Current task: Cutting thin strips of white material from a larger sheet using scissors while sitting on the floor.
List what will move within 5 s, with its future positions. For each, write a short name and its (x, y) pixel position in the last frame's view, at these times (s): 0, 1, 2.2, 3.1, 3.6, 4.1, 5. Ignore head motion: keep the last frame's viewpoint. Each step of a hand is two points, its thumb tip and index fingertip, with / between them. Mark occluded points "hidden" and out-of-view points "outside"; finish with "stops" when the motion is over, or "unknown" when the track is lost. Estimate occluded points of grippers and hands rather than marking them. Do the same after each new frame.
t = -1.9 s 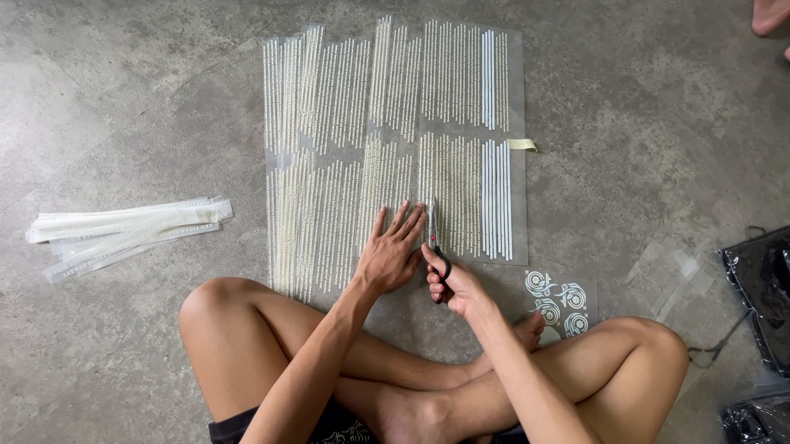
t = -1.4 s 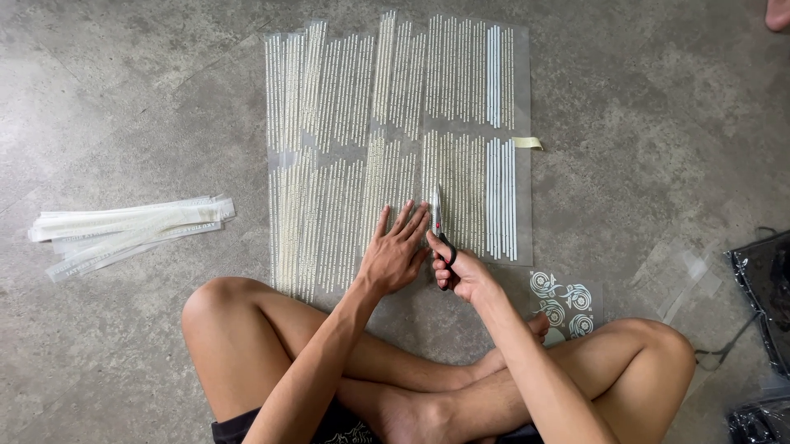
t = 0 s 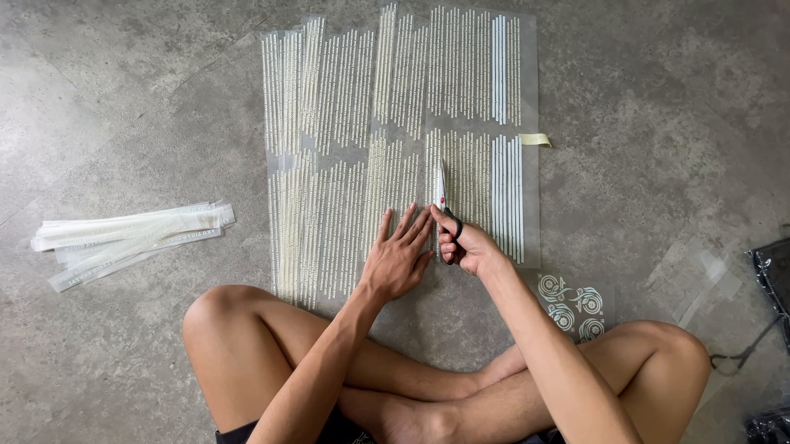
black-handled scissors: (442, 205) (443, 187) (442, 160) (441, 140) (448, 164) (443, 222) (448, 206)
clear printed sheet with yellow tape tab: (483, 133) (481, 133) (482, 130) (481, 131) (486, 155) (483, 214) (486, 215)
left hand: (433, 253)/(432, 216) (431, 254)/(431, 217) (430, 258)/(431, 220) (431, 261)/(431, 222) (434, 258)/(427, 218) (431, 266)/(434, 229) (435, 270)/(437, 233)
right hand: (430, 204)/(440, 229) (429, 187)/(440, 212) (430, 158)/(440, 184) (427, 140)/(441, 163) (433, 163)/(445, 187) (430, 227)/(440, 251) (434, 206)/(445, 230)

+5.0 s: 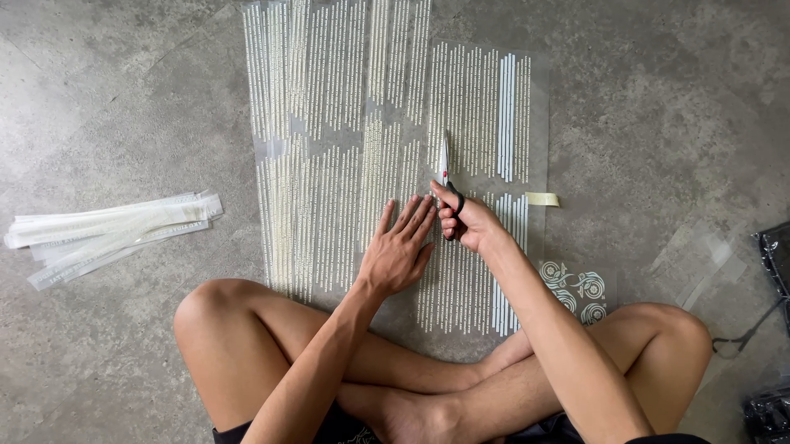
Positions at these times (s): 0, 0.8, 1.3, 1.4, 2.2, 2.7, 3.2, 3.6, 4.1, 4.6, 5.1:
black-handled scissors: (446, 179) (449, 152) (447, 137) (448, 134) (445, 115) (447, 101) (446, 88) (472, 29) (482, 241) (495, 269) (491, 309)
clear printed sheet with yellow tape tab: (485, 187) (487, 185) (487, 185) (487, 186) (484, 188) (486, 187) (486, 186) (485, 179) (501, 170) (491, 155) (510, 117)
long clear strip with white print: hidden hidden hidden hidden hidden hidden hidden (431, 170) (424, 152) (404, 137) (407, 120)
left hand: (433, 246)/(435, 207) (433, 245)/(436, 207) (434, 247)/(436, 209) (434, 247)/(436, 209) (434, 245)/(436, 208) (433, 253)/(436, 215) (435, 252)/(435, 210) (430, 242)/(428, 201) (436, 253)/(434, 217) (453, 268)/(444, 227) (456, 258)/(452, 217)
right hand: (431, 178)/(442, 204) (432, 155)/(444, 177) (432, 140)/(444, 164) (433, 139)/(445, 162) (430, 115)/(444, 139) (430, 103)/(444, 126) (434, 91)/(449, 111) (456, 43)/(461, 72) (471, 263)/(485, 238) (470, 292)/(483, 285) (478, 328)/(480, 345)

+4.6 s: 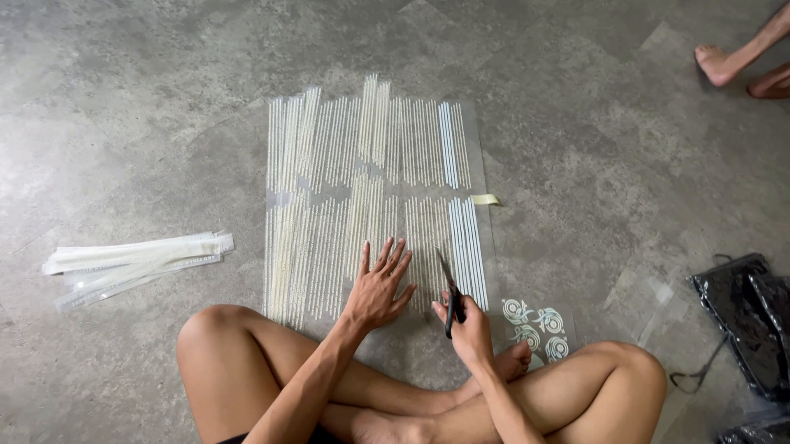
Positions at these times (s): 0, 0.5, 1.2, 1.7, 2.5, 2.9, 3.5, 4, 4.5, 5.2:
black-handled scissors: (452, 287) (445, 311) (431, 308) (432, 306) (433, 303) (431, 293) (427, 293) (428, 288) (430, 281) (431, 278)
clear printed sheet with yellow tape tab: (444, 195) (455, 166) (455, 166) (455, 166) (455, 167) stops
left hand: (416, 285)/(410, 254) (419, 278)/(416, 245) (420, 269)/(420, 246) (421, 270)/(420, 248) (428, 273)/(422, 248) (427, 273)/(422, 241) (424, 270)/(420, 239) (425, 272)/(419, 232) (425, 272)/(424, 240) (424, 272)/(428, 246)
right hand: (431, 305)/(443, 303) (435, 327)/(437, 344) (422, 320)/(427, 335) (418, 314)/(426, 333) (420, 311)/(428, 328) (417, 301)/(426, 318) (414, 301)/(423, 319) (416, 298)/(425, 312) (419, 293)/(427, 310) (421, 285)/(428, 301)

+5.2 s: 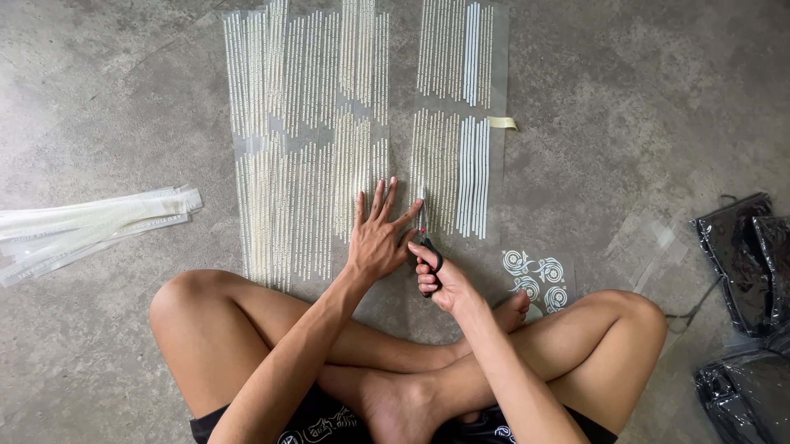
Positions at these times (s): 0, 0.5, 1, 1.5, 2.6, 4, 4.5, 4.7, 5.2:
black-handled scissors: (423, 236) (424, 223) (426, 211) (429, 197) (429, 172) (426, 198) (422, 229) (421, 225) (424, 216)
clear printed sheet with yellow tape tab: (460, 110) (460, 110) (460, 113) (463, 113) (461, 112) (458, 162) (459, 191) stops
long clear strip with white print: (363, 111) (363, 111) (363, 111) (363, 111) (363, 111) (365, 119) (369, 123) stops
left hand: (415, 230)/(421, 200) (411, 234)/(420, 201) (416, 234)/(422, 202) (415, 235)/(421, 206) (416, 236)/(422, 206) (401, 225)/(403, 194) (407, 248)/(413, 211) stops
right hand: (412, 244)/(420, 260) (413, 232)/(421, 248) (415, 218)/(422, 235) (415, 198)/(423, 217) (417, 175)/(426, 193) (413, 205)/(422, 220) (408, 237)/(415, 254) (409, 234)/(417, 251) (412, 224)/(419, 239)

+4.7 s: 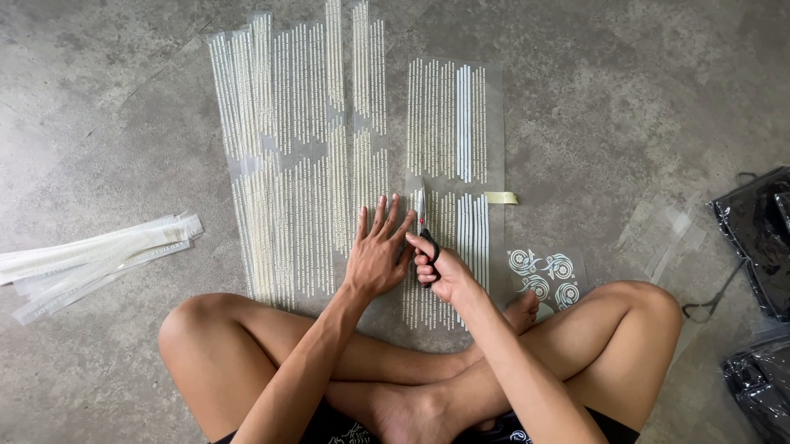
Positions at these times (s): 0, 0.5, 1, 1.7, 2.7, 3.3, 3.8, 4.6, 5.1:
black-handled scissors: (421, 224) (423, 215) (422, 202) (422, 176) (423, 142) (420, 123) (420, 107) (420, 83) (465, 181)
clear printed sheet with yellow tape tab: (456, 187) (453, 186) (454, 182) (452, 174) (452, 160) (447, 149) (443, 140) (437, 132) (467, 136)
right hand: (409, 234)/(419, 250) (412, 224)/(420, 238) (408, 207)/(418, 224) (409, 183)/(420, 200) (408, 148)/(420, 163) (407, 129)/(419, 144) (407, 113)/(418, 128) (406, 87)/(418, 101) (446, 187)/(459, 207)

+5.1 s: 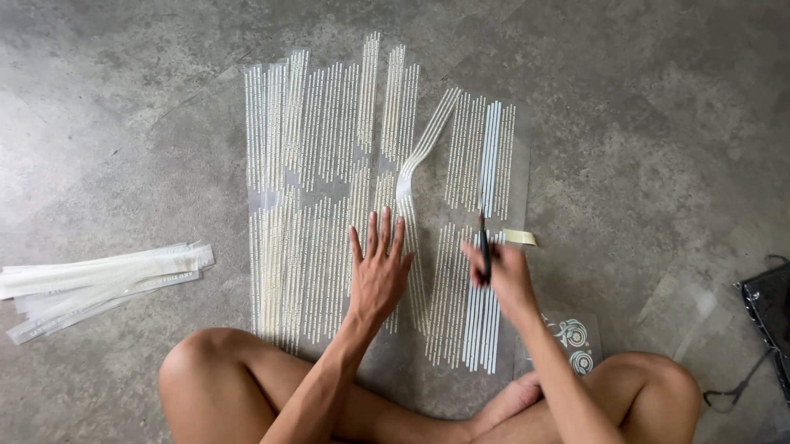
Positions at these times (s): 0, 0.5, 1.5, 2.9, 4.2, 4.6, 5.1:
black-handled scissors: (483, 237) (473, 264) (461, 358) (458, 334) (457, 326) (460, 322) (458, 310)
clear printed sheet with yellow tape tab: (485, 223) (485, 223) (485, 223) (485, 223) (515, 219) stops
long clear strip with white print: (406, 197) (411, 196) (428, 200) stops
left hand: (408, 258)/(402, 223) (431, 302)/(425, 261) (446, 295)/(441, 253) (452, 290)/(444, 255) (453, 296)/(449, 256) (454, 296)/(453, 261) (454, 298)/(453, 262)
right hand: (462, 242)/(474, 262) (460, 287)/(470, 285) (451, 372)/(454, 390) (441, 349)/(448, 364) (441, 339)/(451, 357) (444, 335)/(453, 352) (446, 323)/(455, 341)

